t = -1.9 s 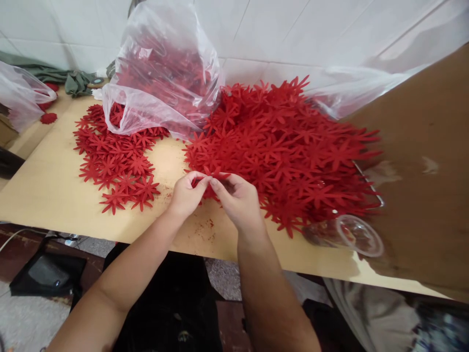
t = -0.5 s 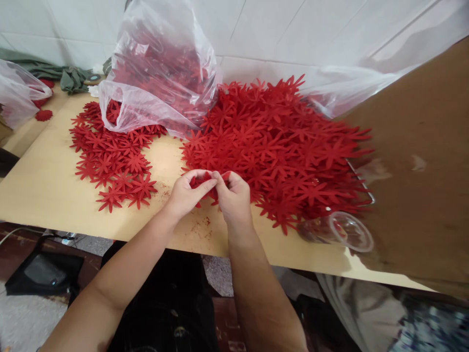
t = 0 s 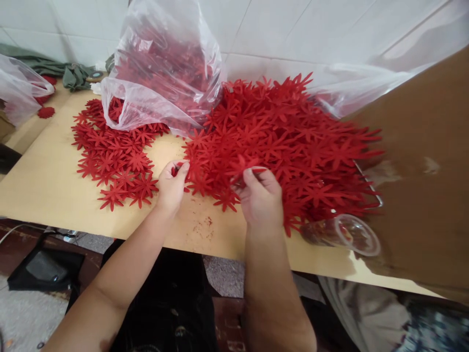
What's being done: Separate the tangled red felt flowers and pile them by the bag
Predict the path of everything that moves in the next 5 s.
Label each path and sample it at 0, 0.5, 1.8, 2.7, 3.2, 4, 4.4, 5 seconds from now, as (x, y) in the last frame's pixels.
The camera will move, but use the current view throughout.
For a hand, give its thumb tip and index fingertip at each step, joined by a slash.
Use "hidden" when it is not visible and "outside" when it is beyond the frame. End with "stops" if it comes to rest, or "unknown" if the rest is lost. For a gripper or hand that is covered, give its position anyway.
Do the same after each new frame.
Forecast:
stack of red felt flowers: (192, 170) (210, 176) (212, 177) (209, 170) (213, 177) (208, 179) (214, 172) (213, 172)
left hand: (190, 165)/(191, 167) (206, 172)/(199, 182) (212, 173)/(204, 179) (204, 173)/(202, 174) (211, 172)/(201, 181) (200, 162)/(214, 166) (213, 177)/(212, 169) (213, 174)/(208, 168)
right hand: (243, 171)/(246, 174) (247, 160)/(253, 164) (238, 164)/(245, 150) (245, 159)/(250, 159) (231, 163)/(230, 166) (209, 180)/(209, 189) (214, 176)/(215, 185) (208, 183)/(209, 184)

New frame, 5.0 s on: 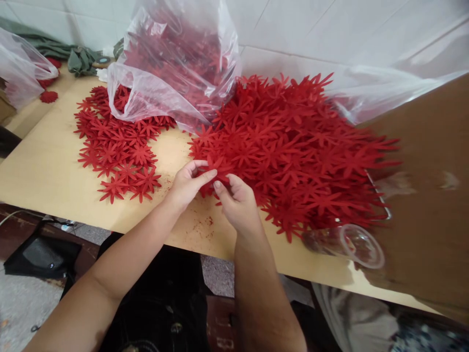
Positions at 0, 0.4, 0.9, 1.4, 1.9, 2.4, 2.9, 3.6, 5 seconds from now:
stack of red felt flowers: (218, 170) (207, 168) (216, 174) (206, 169) (221, 179) (212, 166) (217, 171) (220, 170) (216, 175)
left hand: (218, 172)/(213, 165) (199, 165)/(195, 164) (216, 169)/(212, 174) (201, 159)/(201, 161) (229, 179)/(224, 175) (207, 159)/(208, 172) (213, 164)/(214, 180) (217, 174)/(215, 175) (212, 171)/(206, 175)
right hand: (213, 181)/(214, 182) (225, 177)/(226, 184) (219, 176)/(220, 185) (233, 177)/(235, 183) (229, 177)/(226, 183) (248, 169)/(250, 173) (218, 173)/(219, 172) (226, 168)/(226, 176) (247, 159)/(245, 174)

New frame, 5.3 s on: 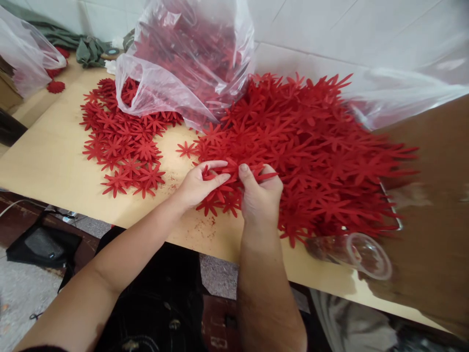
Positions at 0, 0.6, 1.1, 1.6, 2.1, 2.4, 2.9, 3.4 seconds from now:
stack of red felt flowers: (232, 173) (217, 167) (214, 162) (226, 174) (229, 170) (225, 178) (234, 175) (228, 171)
left hand: (228, 175)/(227, 167) (217, 167)/(214, 166) (220, 172)/(215, 163) (223, 171)/(222, 165) (225, 178)/(222, 177) (228, 176)/(221, 181) (218, 172)/(218, 157) (217, 167)/(216, 169)
right hand: (241, 164)/(245, 174) (257, 160)/(251, 179) (261, 160)/(277, 155) (231, 174)/(234, 180) (236, 169)/(232, 182) (266, 164)/(259, 173) (253, 167)/(251, 180) (243, 169)/(242, 178)

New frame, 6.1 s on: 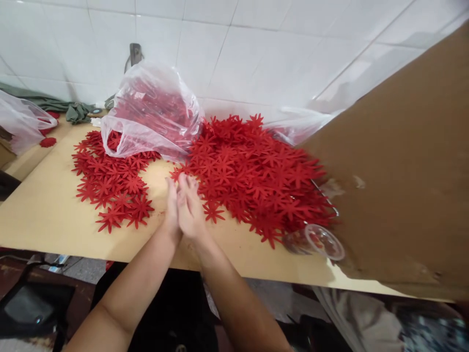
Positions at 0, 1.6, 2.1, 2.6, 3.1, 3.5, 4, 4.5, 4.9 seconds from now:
stack of red felt flowers: hidden hidden hidden hidden (158, 209) (161, 215) (172, 214) (177, 213) (186, 212)
left hand: (177, 179)/(193, 169) (188, 189)/(215, 182) (186, 193)/(205, 184) unknown
right hand: (181, 188)/(177, 174) (213, 192)/(212, 168) (203, 201)/(200, 171) (178, 211)/(182, 180) (207, 214)/(202, 205) (166, 186)/(171, 173) (227, 204)/(226, 196) (254, 154)/(247, 150) (241, 152)/(257, 139)

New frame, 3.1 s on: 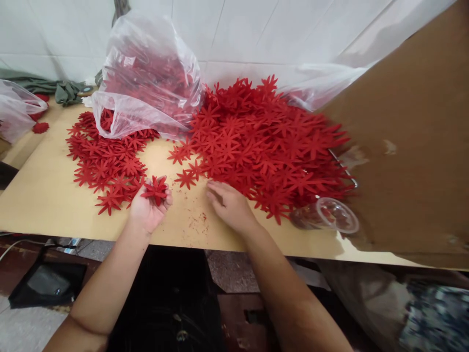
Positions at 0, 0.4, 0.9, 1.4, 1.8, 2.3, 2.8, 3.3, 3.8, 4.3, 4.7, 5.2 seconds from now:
stack of red felt flowers: (156, 191) (159, 196) (171, 195) (177, 194) (186, 192) (195, 193) (209, 190) (205, 200) (210, 195) (206, 186) (207, 191) (210, 190)
left hand: (150, 181)/(163, 176) (155, 183)/(166, 183) (168, 183)/(176, 184) (168, 181)/(179, 182) (177, 181)/(187, 183) (191, 184)/(196, 183) (206, 185)/(204, 176) (202, 190)/(201, 178) (215, 199)/(212, 191) (202, 190)/(201, 190) (204, 189)/(200, 195) (210, 194)/(199, 194)
right hand: (209, 193)/(203, 185) (164, 167)/(169, 153) (230, 182)/(230, 173) (262, 123)/(255, 120) (247, 123)/(266, 106) (284, 102)/(295, 89) (202, 196)/(205, 188) (211, 193)/(206, 192) (212, 188)/(214, 192) (216, 195)/(224, 183) (210, 194)/(212, 193) (216, 191)/(220, 188)

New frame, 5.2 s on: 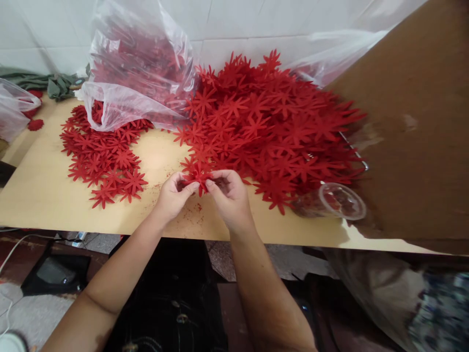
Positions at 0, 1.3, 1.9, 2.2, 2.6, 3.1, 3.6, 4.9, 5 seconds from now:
stack of red felt flowers: (202, 180) (191, 178) (192, 178) (199, 178) (196, 176) (210, 179) (205, 176) stops
left hand: (201, 184)/(191, 185) (197, 182)/(190, 178) (191, 178)/(187, 176) (197, 185)/(195, 173) (196, 180)/(202, 174) (209, 176)/(207, 169) (200, 173)/(201, 171) (189, 159)/(195, 164) (195, 160)/(199, 164)
right hand: (207, 181)/(212, 178) (191, 189)/(194, 175) (193, 183)/(195, 181) (203, 178)/(207, 178) (218, 174)/(225, 172) (212, 173)/(217, 175) (207, 178)/(208, 173) (211, 177)/(214, 179) (212, 176)/(215, 180)

